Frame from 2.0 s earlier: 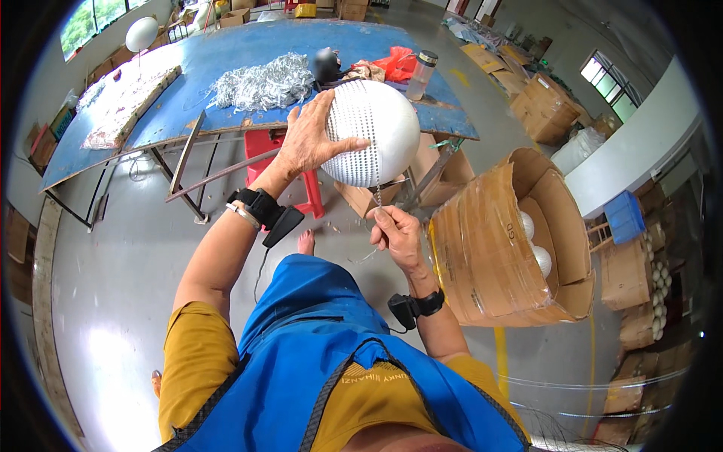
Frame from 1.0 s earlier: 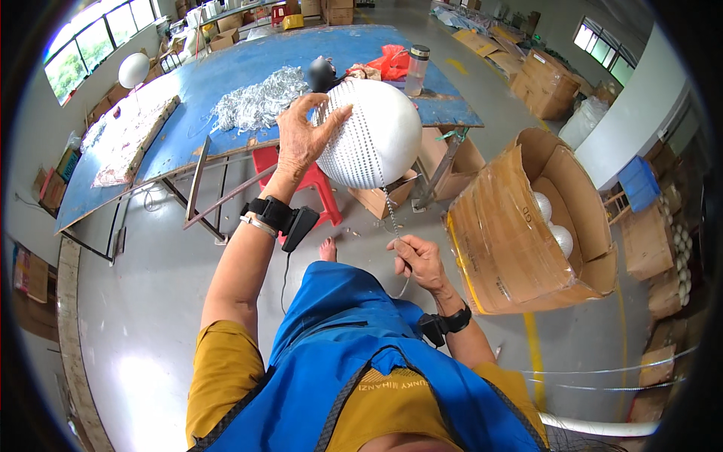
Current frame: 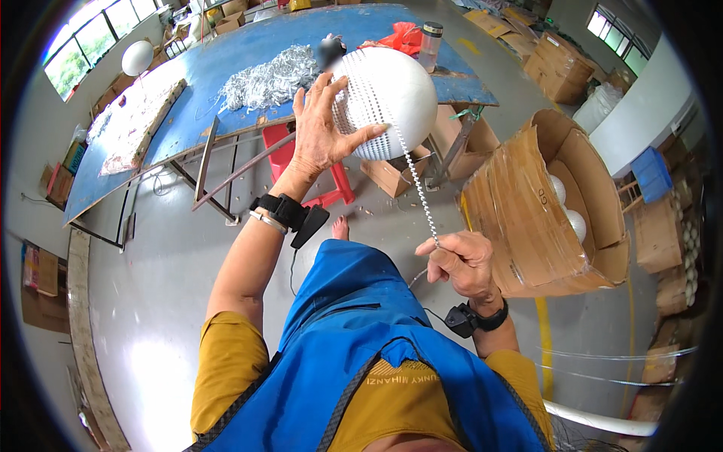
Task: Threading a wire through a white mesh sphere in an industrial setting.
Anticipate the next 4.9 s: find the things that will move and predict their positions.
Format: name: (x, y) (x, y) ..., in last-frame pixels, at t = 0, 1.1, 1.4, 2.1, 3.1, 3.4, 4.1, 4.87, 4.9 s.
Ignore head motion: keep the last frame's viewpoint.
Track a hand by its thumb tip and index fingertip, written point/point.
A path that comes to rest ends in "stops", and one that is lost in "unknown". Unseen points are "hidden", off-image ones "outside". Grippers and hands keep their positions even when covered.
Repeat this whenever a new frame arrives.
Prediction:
white sphere partly wrapped in silver beads: (382, 103) (384, 110) (384, 112) (379, 106) (385, 118) (383, 112) (383, 114) (380, 105) (380, 106)
silver bead strand: (424, 203) (403, 188) (400, 180) (410, 201) (404, 197) (395, 208) (403, 191) (413, 202) (413, 202)
left hand: (380, 134)/(343, 81) (366, 104)/(332, 73) (363, 102)/(338, 76) (364, 94)/(330, 63) (368, 106)/(344, 76) (371, 109)/(338, 76) (363, 105)/(336, 79) (356, 86)/(326, 68) (356, 87)/(330, 70)
right hand: (433, 250)/(419, 249) (404, 203)/(393, 209) (399, 192)/(390, 197) (417, 236)/(407, 239) (403, 219)/(394, 223) (395, 242)/(386, 244) (404, 208)/(395, 214) (421, 240)/(411, 245) (420, 239)/(410, 244)

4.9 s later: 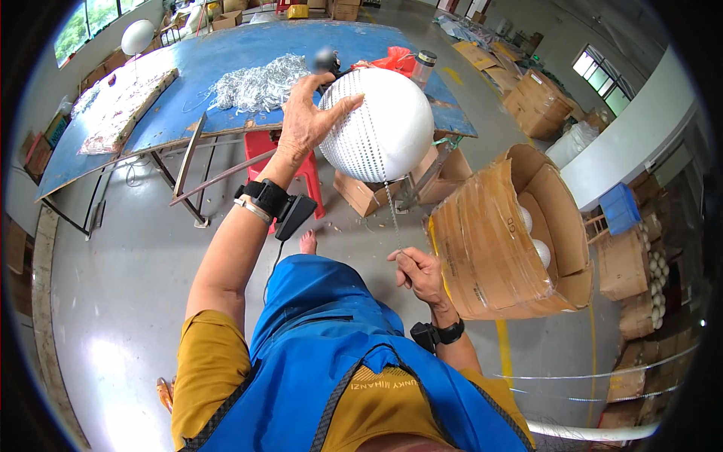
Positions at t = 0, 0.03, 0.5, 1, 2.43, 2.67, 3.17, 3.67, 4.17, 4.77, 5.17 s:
silver bead strand: (394, 219) (394, 220) (384, 216) (375, 235) (394, 213) (392, 207) (404, 215) (401, 211) (401, 206) (400, 192) (395, 182)
left hand: (359, 103)/(330, 81) (359, 104)/(334, 83) (356, 107)/(336, 86) (362, 116)/(342, 84) (350, 100)/(339, 90) (348, 103)/(337, 91) (351, 100)/(326, 85) (349, 80)/(337, 84) (349, 73)/(340, 83) (356, 95)/(330, 80) (341, 81)/(332, 93)
right hand: (400, 257)/(389, 261) (398, 255)/(388, 259) (387, 244)/(378, 248) (377, 283)/(368, 286) (396, 240)/(385, 242) (394, 227)/(383, 233) (414, 245)/(402, 249) (411, 244)/(400, 249) (407, 236)/(396, 240) (405, 209)/(394, 215) (400, 189)/(388, 196)

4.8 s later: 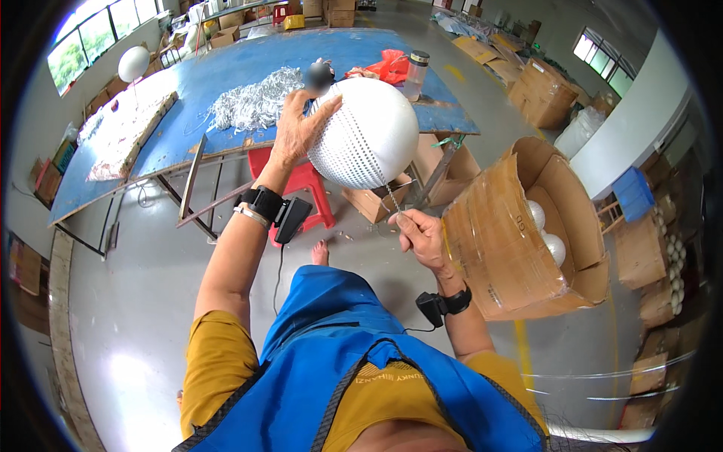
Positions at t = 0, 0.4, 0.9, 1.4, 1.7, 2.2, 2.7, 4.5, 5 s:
silver bead strand: (394, 201) (388, 192) (393, 196) (393, 200) (389, 189) (385, 183) (382, 185) (384, 179) (379, 179)
left hand: (340, 108)/(315, 95) (323, 96)/(319, 107) (329, 93)/(321, 96) (339, 105)/(319, 92) (332, 91)/(319, 95) (345, 111)/(330, 97) (348, 108)/(324, 99) (345, 115)/(322, 104) (341, 113)/(320, 104)
right hand: (400, 218)/(391, 225) (393, 198)/(383, 207) (402, 213)/(392, 220) (399, 216)/(389, 225) (393, 198)/(383, 207) (388, 189)/(377, 197) (386, 190)/(374, 200) (388, 182)/(379, 191) (383, 182)/(378, 191)

